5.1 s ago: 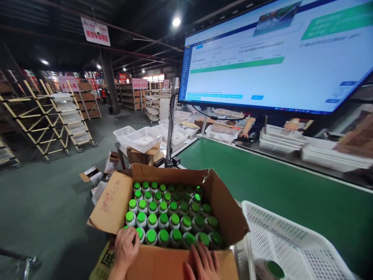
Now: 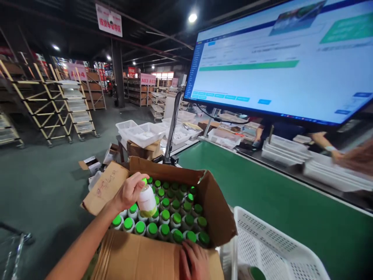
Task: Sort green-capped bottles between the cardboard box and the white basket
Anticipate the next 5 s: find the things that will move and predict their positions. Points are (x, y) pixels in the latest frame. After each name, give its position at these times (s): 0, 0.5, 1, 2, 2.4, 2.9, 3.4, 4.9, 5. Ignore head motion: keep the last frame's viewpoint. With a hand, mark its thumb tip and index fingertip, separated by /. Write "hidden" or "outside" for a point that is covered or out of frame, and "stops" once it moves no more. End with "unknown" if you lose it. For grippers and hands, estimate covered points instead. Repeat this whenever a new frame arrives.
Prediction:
white bottle with lime-green cap: (146, 198) (144, 200) (143, 201) (152, 216) (179, 246) (189, 257) (187, 260) (177, 261) (172, 263)
left hand: (143, 181)/(149, 178) (147, 186)/(148, 183) (147, 189)/(147, 187) (150, 198)/(154, 194) (166, 236)/(171, 208) (178, 242)/(176, 216) (172, 238)/(179, 216) (173, 231)/(176, 224) (171, 234)/(175, 237)

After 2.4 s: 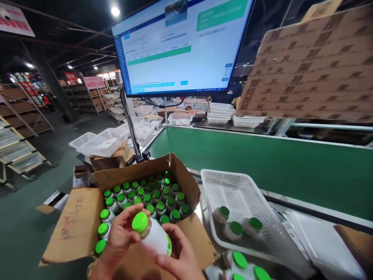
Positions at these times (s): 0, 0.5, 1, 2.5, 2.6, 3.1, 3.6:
white bottle with lime-green cap: (152, 235) (162, 238) (163, 241) (156, 247) (153, 253) (132, 262) outside
left hand: (136, 234)/(140, 205) (147, 233)/(145, 209) (142, 233)/(146, 208) (144, 225)/(151, 215) (143, 229)/(154, 227) (124, 238)/(138, 235) (96, 272)/(105, 263)

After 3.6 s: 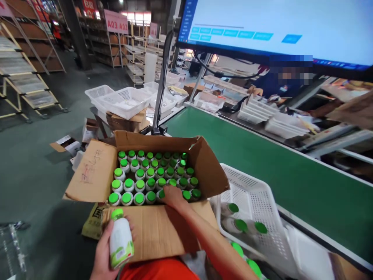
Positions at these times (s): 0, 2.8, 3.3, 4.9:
white bottle with lime-green cap: (121, 239) (174, 242) (179, 242) (181, 243)
left hand: (114, 222)/(120, 216) (172, 220)/(177, 219) (179, 220)/(179, 219) (181, 216)/(182, 220)
right hand: (163, 200)/(165, 194) (200, 223)/(193, 209) (198, 220)/(191, 207) (201, 227)/(193, 208)

